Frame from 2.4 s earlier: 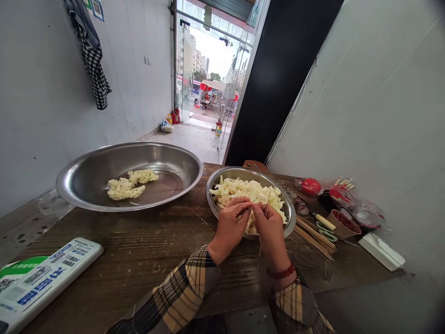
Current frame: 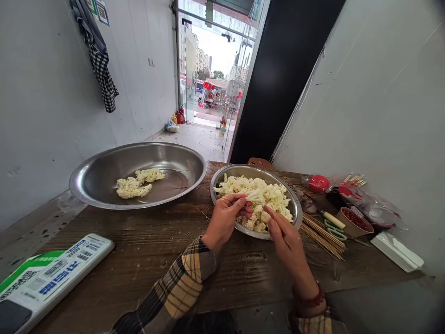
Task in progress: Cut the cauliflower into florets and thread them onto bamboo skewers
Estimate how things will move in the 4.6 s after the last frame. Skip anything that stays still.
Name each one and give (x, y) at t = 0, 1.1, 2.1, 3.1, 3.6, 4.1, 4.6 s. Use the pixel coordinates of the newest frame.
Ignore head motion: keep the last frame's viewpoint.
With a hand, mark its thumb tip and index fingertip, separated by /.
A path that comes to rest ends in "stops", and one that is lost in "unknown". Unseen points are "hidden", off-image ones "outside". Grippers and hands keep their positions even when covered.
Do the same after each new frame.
bamboo skewer: (264, 209) (256, 214) (254, 210) (253, 211) (260, 220) (256, 216) (259, 214)
cauliflower floret: (254, 197) (255, 199) (254, 200) (255, 201) (258, 207) (257, 205) (265, 209)
left hand: (248, 199)/(248, 197) (250, 202)/(247, 202) (251, 204)/(247, 205) (253, 204)/(253, 213) (256, 205)/(253, 215) (256, 206)/(252, 218) (260, 207)/(256, 220)
right hand: (270, 222)/(262, 209) (257, 220)/(250, 212) (258, 217)/(250, 210) (256, 219)/(251, 215) (266, 232)/(259, 221) (261, 222)/(256, 223) (263, 219)/(264, 232)

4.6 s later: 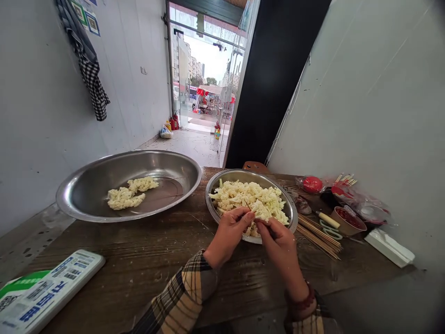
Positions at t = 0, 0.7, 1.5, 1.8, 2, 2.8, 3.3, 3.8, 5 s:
bamboo skewer: (254, 219) (272, 211) (270, 214) (261, 219) (257, 220) (254, 220) stops
cauliflower floret: (261, 213) (275, 206) (275, 209) (266, 214) (261, 214) stops
cauliflower floret: hidden hidden (245, 201) (238, 203) (238, 202) (233, 203) (234, 203) (237, 208) (254, 209)
left hand: (255, 212)/(252, 225) (251, 207)/(254, 200) (249, 203)/(247, 205) (245, 198)/(241, 198) (248, 201)/(245, 201) (241, 203)/(236, 200) (237, 205)/(236, 203) (240, 207)/(240, 206) (249, 206)/(250, 214)
right hand: (259, 224)/(260, 237) (271, 215)/(268, 220) (271, 216)/(266, 221) (264, 223)/(260, 227) (261, 224)/(256, 229) (259, 225)/(253, 226) (258, 225)/(252, 227) (259, 225)/(252, 226) (258, 224)/(251, 223)

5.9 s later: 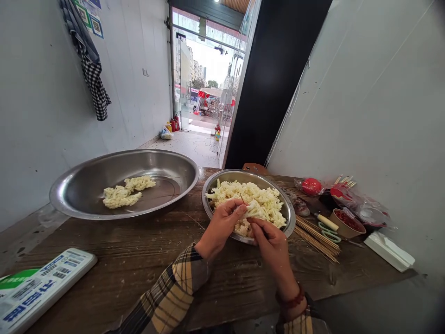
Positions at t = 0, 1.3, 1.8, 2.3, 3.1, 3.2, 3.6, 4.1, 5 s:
bamboo skewer: (249, 217) (277, 210) (279, 209) (276, 213) (255, 223) (254, 223) (252, 224) stops
cauliflower floret: (256, 214) (280, 208) (281, 207) (279, 208) (256, 218) (255, 218) (254, 218) (250, 219) (249, 217)
cauliflower floret: (251, 209) (276, 204) (277, 203) (275, 205) (251, 215) (250, 216) (249, 215) stops
cauliflower floret: hidden hidden hidden (239, 199) (225, 197) (225, 198) stops
left hand: (247, 207)/(248, 210) (241, 206)/(245, 204) (243, 200)/(246, 197) (242, 195)/(238, 195) (226, 198)/(228, 190) (228, 200)/(227, 191) (232, 204)/(229, 193) (228, 199)/(221, 197) (230, 201)/(227, 199)
right hand: (253, 225)/(246, 221) (279, 215)/(273, 214) (279, 216)/(271, 213) (278, 217)/(271, 214) (255, 228)/(250, 228) (254, 229)/(250, 230) (254, 229)/(249, 228) (253, 230)/(247, 230) (253, 227)/(247, 224)

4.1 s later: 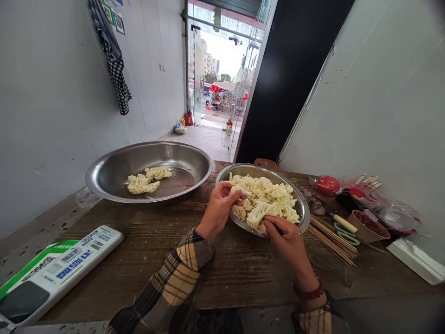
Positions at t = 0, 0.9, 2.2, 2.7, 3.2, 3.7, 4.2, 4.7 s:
bamboo skewer: (262, 217) (262, 215) (263, 215) (265, 217) (262, 214) (260, 214) (264, 217) (275, 212)
cauliflower floret: (238, 192) (241, 191) (250, 198) (260, 204) (258, 205) (256, 205) (262, 208) (271, 203)
left hand: (242, 190)/(235, 188) (244, 192)/(240, 190) (253, 203)/(249, 201) (256, 202)/(256, 205) (254, 202)/(253, 208) (256, 203)/(256, 207) (257, 204)/(257, 211) (253, 196)/(256, 189)
right hand: (266, 222)/(259, 222) (266, 220)/(260, 217) (267, 221)/(261, 219) (266, 222)/(260, 220) (261, 212)/(262, 230) (259, 215)/(259, 222) (265, 221)/(261, 230) (278, 218)/(272, 226)

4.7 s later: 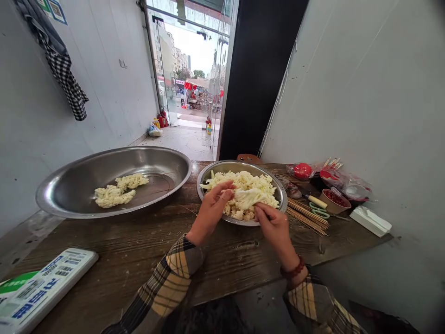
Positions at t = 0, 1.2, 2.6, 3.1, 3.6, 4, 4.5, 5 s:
bamboo skewer: (254, 203) (268, 198) (251, 205) (251, 205) (252, 205) (252, 205) (244, 206) (244, 207)
cauliflower floret: (250, 195) (265, 190) (247, 199) (247, 199) (248, 199) hidden hidden hidden
cauliflower floret: hidden (236, 187) (231, 191) (232, 190) (242, 191) (244, 190) (236, 191) (239, 193)
left hand: (232, 192)/(235, 184) (238, 182)/(232, 184) (232, 190)/(228, 190) (230, 193)/(233, 195) (237, 195)/(240, 198) (239, 191)/(241, 192) (233, 189)/(237, 192) (236, 193)/(238, 198)
right hand: (257, 208)/(253, 216) (270, 203)/(262, 205) (253, 210)/(247, 207) (253, 210)/(247, 208) (254, 209)/(248, 208) (253, 209)/(248, 209) (245, 210)/(240, 216) (245, 209)/(243, 220)

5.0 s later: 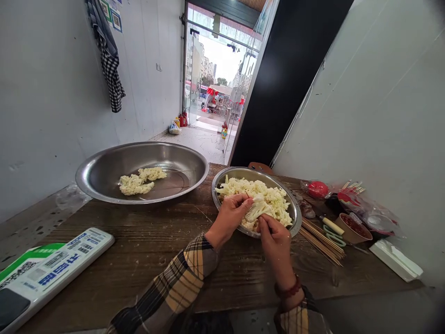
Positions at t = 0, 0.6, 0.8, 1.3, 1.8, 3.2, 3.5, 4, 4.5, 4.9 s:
bamboo skewer: (259, 216) (272, 212) (281, 212) (284, 211) (285, 211) (275, 213) (275, 215) (273, 216) stops
cauliflower floret: (256, 201) (270, 199) (278, 198) (283, 198) (283, 198) (272, 202) (272, 203) (270, 205) stops
cauliflower floret: hidden hidden hidden hidden (256, 196) (251, 189) (254, 195) (249, 192) (247, 188) (251, 191)
left hand: (254, 201)/(254, 206) (242, 191)/(247, 190) (241, 195)/(245, 193) (258, 213)/(255, 209) (255, 199)/(253, 200) (251, 195)/(246, 187) (249, 197)/(250, 189) (251, 200)/(249, 187) (247, 193)/(242, 183) (250, 196)/(249, 185)
right hand: (261, 219)/(257, 230) (273, 216)/(268, 219) (282, 215)/(277, 218) (285, 214)/(278, 218) (285, 215)/(279, 216) (277, 217)/(272, 222) (277, 218)/(272, 225) (274, 219)/(270, 224) stops

